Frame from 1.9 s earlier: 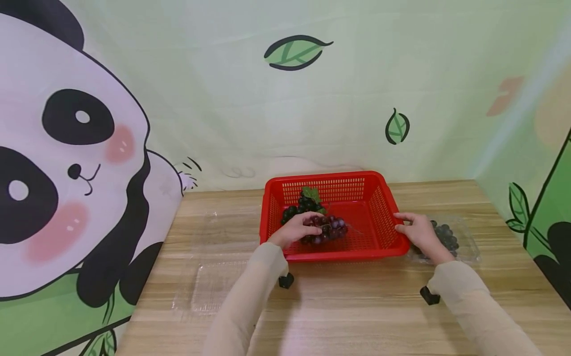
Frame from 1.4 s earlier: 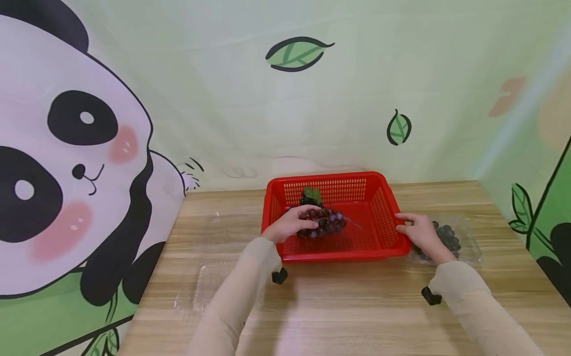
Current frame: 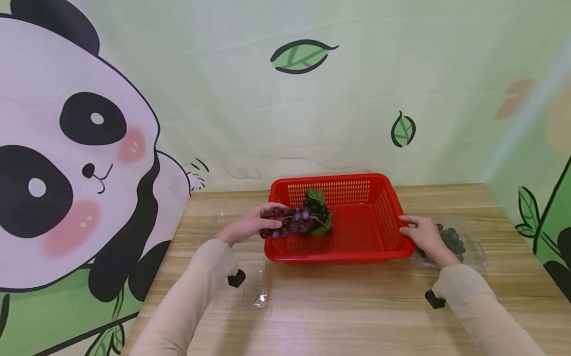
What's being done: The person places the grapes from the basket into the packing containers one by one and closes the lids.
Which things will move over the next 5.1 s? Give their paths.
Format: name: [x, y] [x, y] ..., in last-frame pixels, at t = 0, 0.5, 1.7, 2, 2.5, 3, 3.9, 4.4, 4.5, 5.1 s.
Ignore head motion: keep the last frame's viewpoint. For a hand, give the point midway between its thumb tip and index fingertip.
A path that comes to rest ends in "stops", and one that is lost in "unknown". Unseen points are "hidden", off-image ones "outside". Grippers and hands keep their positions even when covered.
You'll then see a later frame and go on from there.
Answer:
bunch of red grapes: [287, 222] [264, 230] [219, 256] [216, 260] [216, 265] [218, 267] [222, 268] [223, 270] [223, 271] [228, 271]
left hand: [283, 214] [264, 219] [228, 241] [224, 245] [224, 250] [223, 252] stops

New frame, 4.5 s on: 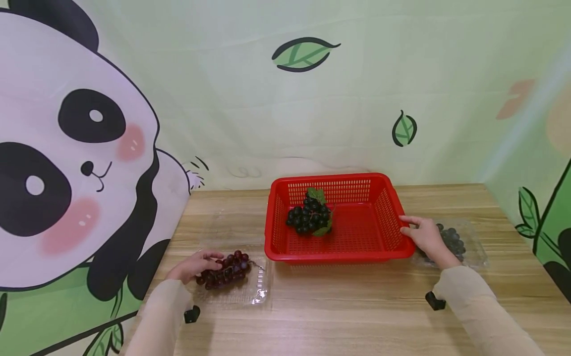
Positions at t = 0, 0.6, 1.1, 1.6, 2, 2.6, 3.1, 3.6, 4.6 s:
left hand: [225, 256] [222, 255] [218, 250] [220, 239] [227, 229] [242, 220] [259, 213] [272, 210] [295, 206]

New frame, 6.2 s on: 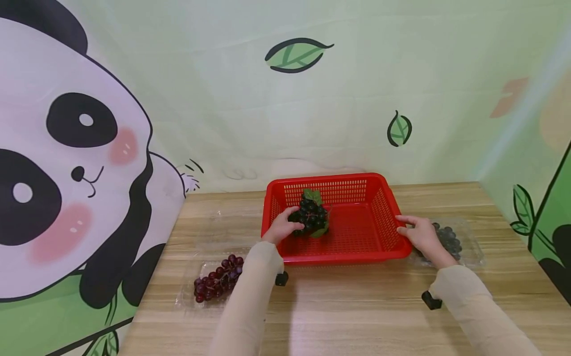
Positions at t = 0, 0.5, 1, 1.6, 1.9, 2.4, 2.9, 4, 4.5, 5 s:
bunch of black grapes with green leaves: [308, 216] [308, 216] [310, 217] [314, 219] [314, 220] [316, 221] [316, 221] stops
left hand: [297, 212] [297, 214] [299, 217] [301, 221] [302, 222] [303, 224] [300, 216] [301, 220] [303, 224] [304, 225]

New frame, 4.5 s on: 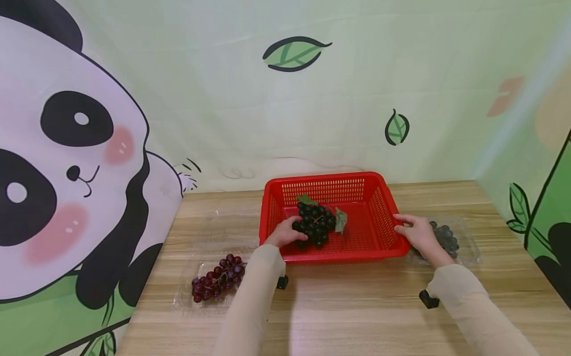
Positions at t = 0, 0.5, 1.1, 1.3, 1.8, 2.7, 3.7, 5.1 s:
left hand: [301, 223] [302, 224] [302, 226] [304, 226] [306, 229] [304, 233] stops

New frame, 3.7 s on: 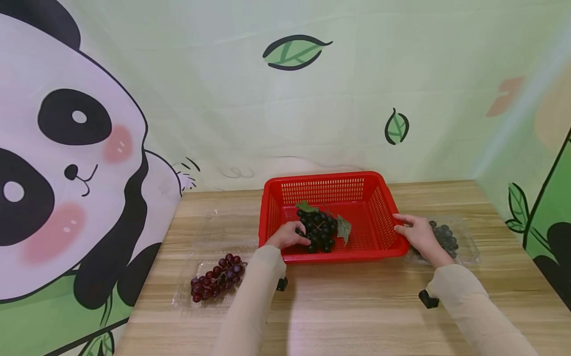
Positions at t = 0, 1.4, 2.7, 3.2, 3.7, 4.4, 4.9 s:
left hand: [303, 234] [305, 233] [305, 224] [305, 225] [305, 225] [306, 222] [306, 220]

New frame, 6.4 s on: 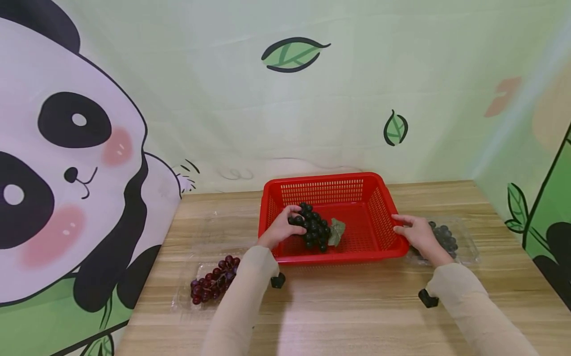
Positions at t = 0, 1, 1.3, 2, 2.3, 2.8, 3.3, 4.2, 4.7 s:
bunch of black grapes with green leaves: [313, 226] [313, 218] [311, 217] [308, 214] [301, 211] [284, 211] [265, 218] [243, 237] [234, 251]
left hand: [299, 216] [299, 207] [299, 208] [295, 205] [287, 202] [271, 204] [254, 210] [231, 226] [225, 238]

